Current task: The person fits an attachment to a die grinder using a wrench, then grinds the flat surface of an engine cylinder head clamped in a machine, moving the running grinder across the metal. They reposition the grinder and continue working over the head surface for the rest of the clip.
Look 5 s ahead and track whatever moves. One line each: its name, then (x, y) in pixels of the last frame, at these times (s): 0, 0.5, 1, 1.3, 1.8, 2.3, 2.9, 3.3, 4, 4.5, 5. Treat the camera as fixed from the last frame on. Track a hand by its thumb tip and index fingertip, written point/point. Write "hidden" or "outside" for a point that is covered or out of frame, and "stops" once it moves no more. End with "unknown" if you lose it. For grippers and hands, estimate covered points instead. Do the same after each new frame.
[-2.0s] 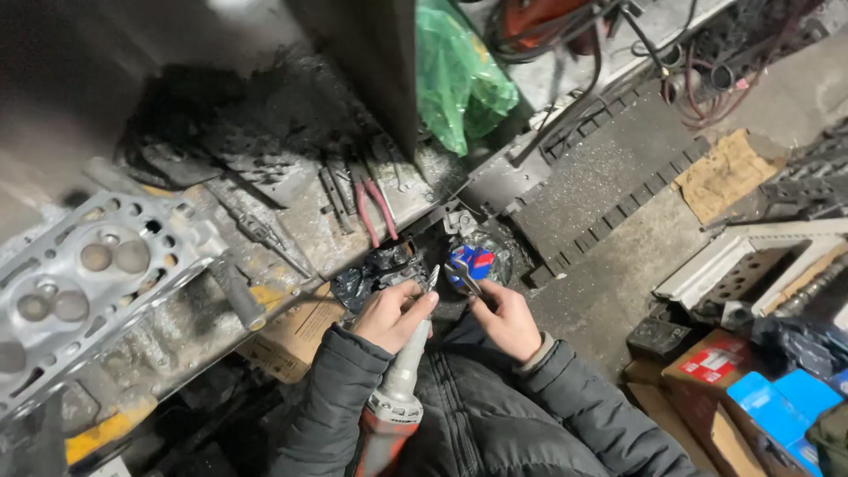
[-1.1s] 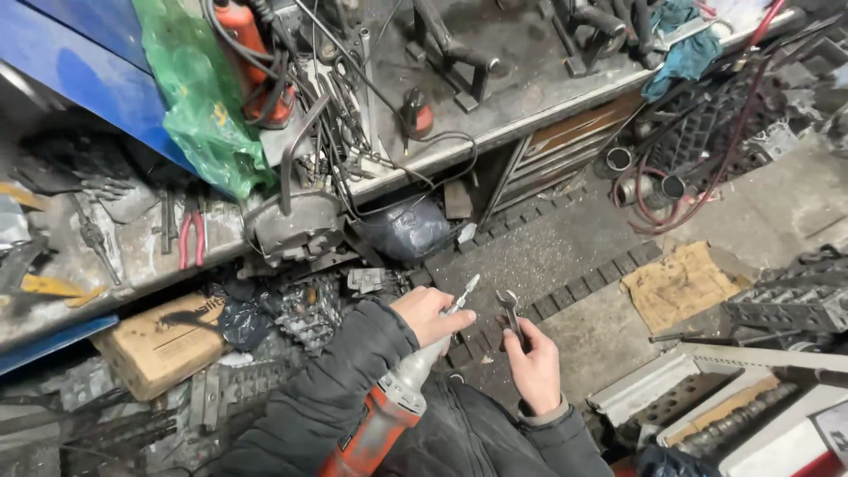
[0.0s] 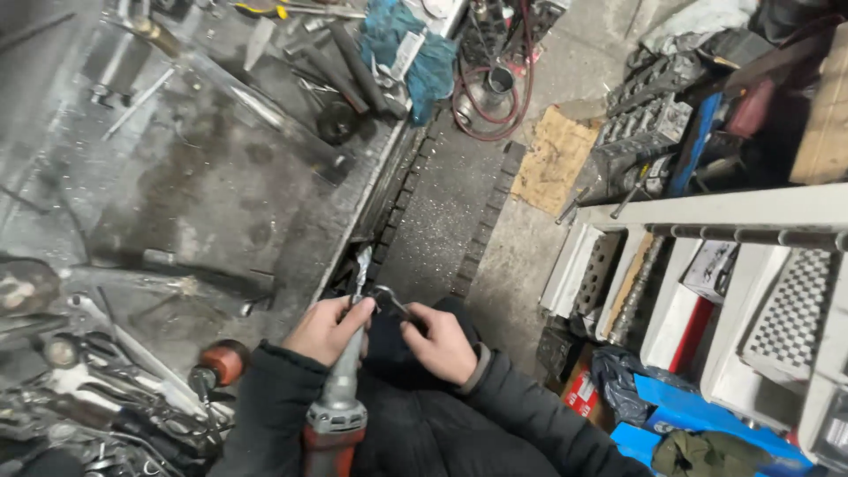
orange and silver die grinder: (337, 415) (345, 344) (260, 371) (198, 376) (174, 360) (199, 374) (220, 393) (302, 362) (377, 307) (394, 379) (343, 456)
silver open-end wrench: (400, 309) (328, 201) (177, 223) outside outside outside (130, 250) (268, 223) (325, 178) (283, 296) (236, 380)
metal cone burr bit: (364, 260) (265, 205) (123, 268) (80, 281) (93, 283) (114, 270) (150, 276) (251, 234) (307, 188) (259, 318) (209, 404)
left hand: (367, 306)/(362, 330) (282, 221)/(304, 244) (150, 286)/(201, 296) (94, 299)/(151, 307) (105, 301)/(148, 305) (123, 288)/(161, 295) (157, 294)/(187, 295) (262, 255)/(288, 272) (310, 210)/(338, 217) (298, 325)/(303, 336) (252, 409)/(246, 403)
right hand: (403, 325)/(399, 320) (343, 213)/(338, 209) (189, 233)/(194, 225) outside outside outside (132, 261)/(137, 241) (271, 229)/(277, 216) (334, 182)/(331, 173) (289, 298)/(279, 291) (243, 380)/(231, 374)

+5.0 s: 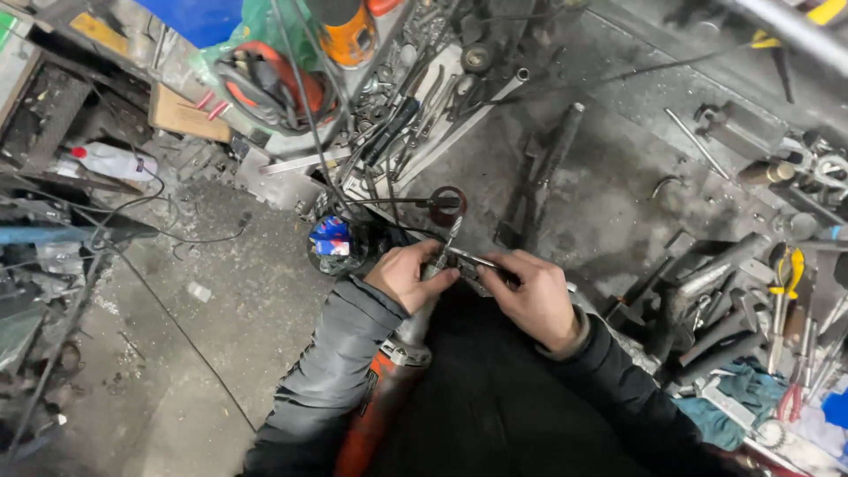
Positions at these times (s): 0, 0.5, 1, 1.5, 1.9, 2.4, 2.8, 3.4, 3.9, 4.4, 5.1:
orange and silver die grinder: (401, 355) (363, 335) (340, 319) (394, 296) (436, 298) (498, 280) (571, 182) (537, 198) (525, 204) (531, 199) (523, 210)
silver open-end wrench: (481, 262) (462, 195) (423, 185) (472, 184) (525, 221) (653, 225) outside outside outside outside outside
metal cone burr bit: (456, 228) (406, 210) (360, 195) (435, 171) (513, 188) (605, 189) (654, 107) (625, 125) (614, 130) (626, 119) (624, 128)
left hand: (455, 276)/(445, 252) (408, 260)/(396, 234) (366, 240)/(350, 217) (433, 221)/(433, 192) (500, 230)/(492, 221) (591, 212)/(579, 193) (645, 133)/(621, 151) (619, 142)/(596, 154) (607, 147)/(589, 154) (620, 135)/(604, 142) (613, 148)/(603, 147)
right hand: (483, 272)/(486, 256) (454, 198)/(457, 181) (424, 186)/(416, 173) (465, 190)/(461, 174) (520, 224)/(519, 207) (654, 218)/(662, 204) outside/(804, 1) outside/(772, 11) outside outside outside

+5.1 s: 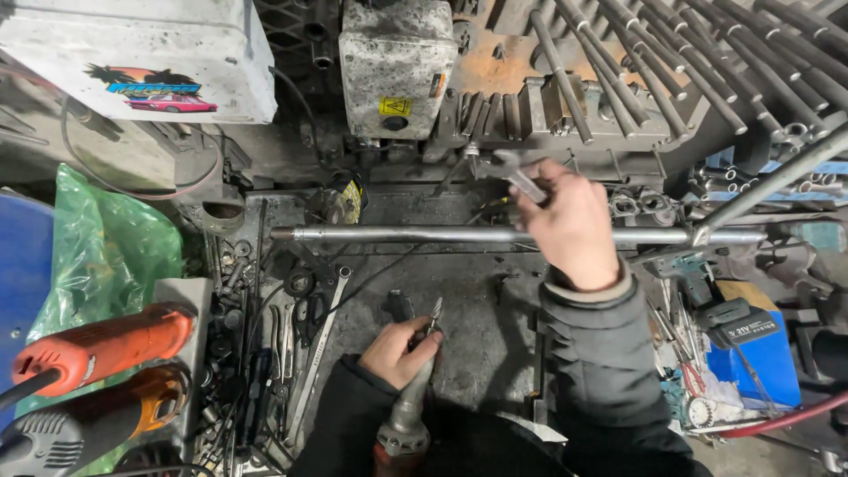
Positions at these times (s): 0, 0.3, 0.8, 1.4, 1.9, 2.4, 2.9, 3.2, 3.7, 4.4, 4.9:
orange and silver die grinder: (401, 435) (404, 445) (403, 461) (408, 451) (407, 416) (408, 411) (406, 450) outside outside outside outside
silver open-end wrench: (525, 183) (553, 194) (468, 172) (465, 166) (461, 171) (458, 164) (544, 198) (604, 397) outside outside (539, 475)
thin dark flat wrench: hidden hidden hidden hidden hidden hidden (503, 211) (528, 392) outside outside outside
metal cone burr bit: (437, 309) (437, 315) (427, 323) (435, 316) (430, 313) (429, 314) (434, 322) (457, 367) (483, 416) (495, 441) (492, 432)
left hand: (438, 337)/(433, 326) (440, 344)/(433, 341) (432, 355)/(425, 357) (441, 346)/(427, 348) (434, 341)/(427, 340) (434, 341)/(426, 340) (420, 339)/(438, 355) (436, 394)/(450, 408) (479, 441)/(474, 430) outside outside/(474, 468)
right hand: (523, 197)/(520, 183) (550, 217)/(554, 204) (481, 191)/(479, 169) (473, 185)/(472, 163) (472, 180)/(468, 158) (464, 178)/(466, 162) (542, 210)/(547, 190) (579, 395)/(579, 377) outside outside outside/(568, 475)

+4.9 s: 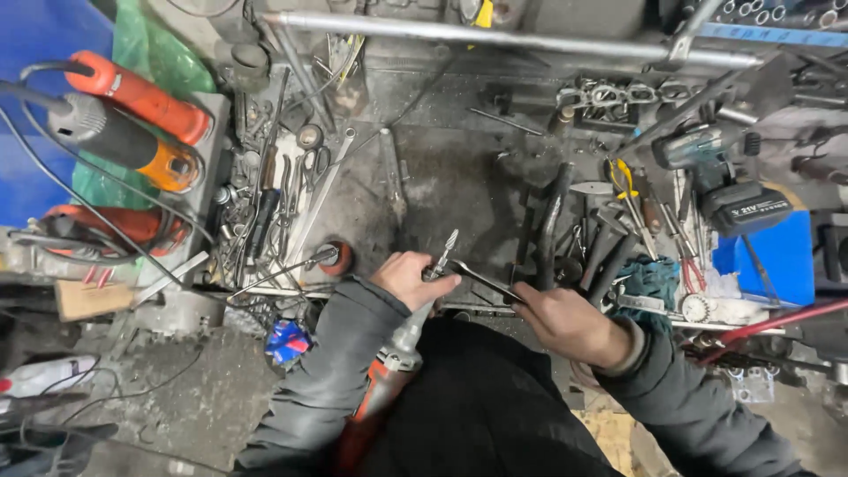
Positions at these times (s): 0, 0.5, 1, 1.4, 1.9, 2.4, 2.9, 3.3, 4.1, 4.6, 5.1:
orange and silver die grinder: (398, 358) (389, 355) (384, 349) (392, 355) (393, 368) (385, 373) (380, 365) (378, 361) (384, 361) (366, 409) outside
silver open-end wrench: (490, 282) (474, 274) (454, 268) (460, 284) (468, 292) (468, 304) (479, 298) (458, 288) (454, 286) (414, 311) (381, 395)
thin dark flat wrench: (480, 297) (463, 291) (454, 282) hidden hidden hidden (462, 311) (458, 302) hidden hidden hidden
metal cone burr bit: (452, 241) (439, 238) (431, 233) (447, 242) (462, 252) (464, 264) (445, 254) (442, 249) (442, 246) (402, 282) (342, 378)
left hand: (456, 281)/(434, 278) (443, 278)/(437, 270) (433, 271)/(428, 260) (452, 280)/(436, 276) (459, 295)/(437, 290) (454, 310)/(438, 297) (440, 297)/(419, 296) (438, 292)/(424, 294) (439, 285)/(420, 286) (405, 324)/(392, 327) (367, 409)/(361, 416)
right hand: (520, 306)/(518, 286) (517, 298)/(514, 284) (488, 291)/(476, 265) (439, 307)/(444, 287) (450, 308)/(448, 291) (452, 325)/(454, 317) (503, 309)/(496, 312) (483, 306)/(473, 284) (472, 308)/(466, 286) (423, 323)/(412, 303) (377, 425)/(367, 406)

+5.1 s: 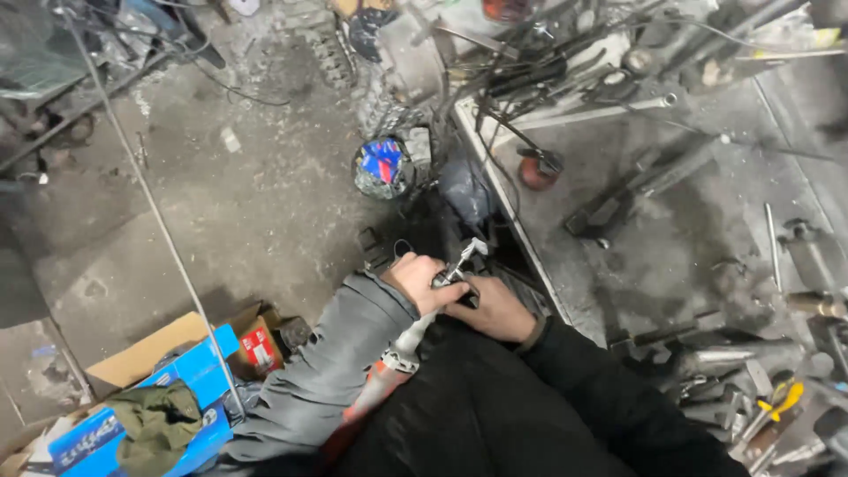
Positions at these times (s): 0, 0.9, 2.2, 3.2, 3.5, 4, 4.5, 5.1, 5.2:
orange and silver die grinder: (398, 360) (193, 234) outside outside outside outside outside outside outside
silver open-end wrench: (469, 291) (273, 158) outside outside outside outside outside outside outside
metal cone burr bit: (468, 250) (242, 124) outside outside hidden hidden hidden hidden hidden
left hand: (463, 291)/(444, 287) (231, 164)/(249, 171) outside outside outside outside outside outside outside
right hand: (446, 305)/(449, 284) (267, 172)/(279, 184) outside outside outside outside outside outside outside

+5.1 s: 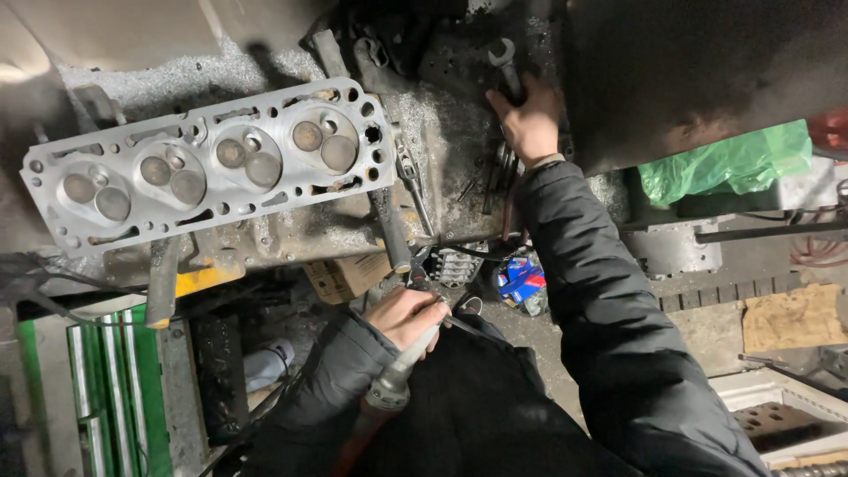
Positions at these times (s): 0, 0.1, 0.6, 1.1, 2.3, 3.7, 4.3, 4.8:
orange and silver die grinder: (387, 394) (383, 392) (370, 393) (374, 430) (384, 438) (387, 438) (394, 401) (387, 388)
silver open-end wrench: (510, 74) (511, 66) (557, 174) (543, 254) (507, 289) (461, 332) (483, 320) (452, 298)
thin dark flat wrench: (477, 334) (471, 329) (450, 321) (464, 360) (483, 377) (478, 405) hidden hidden
metal cone burr bit: hidden hidden (486, 217) (472, 298) (452, 318) (461, 326) (467, 294) (443, 284)
left hand: (443, 308)/(436, 332) (442, 318)/(435, 323) (415, 298)/(415, 323) (427, 343)/(419, 356) (451, 372)/(443, 361) (442, 370)/(445, 373) (464, 336)/(448, 343) (447, 315)/(440, 320)
right hand: (491, 93)/(516, 79) (496, 83)/(508, 77) (506, 203)/(499, 181) (486, 290)/(475, 272) (463, 317)/(456, 310) (476, 324)/(448, 307) (485, 368)/(480, 314) (453, 333)/(469, 295)

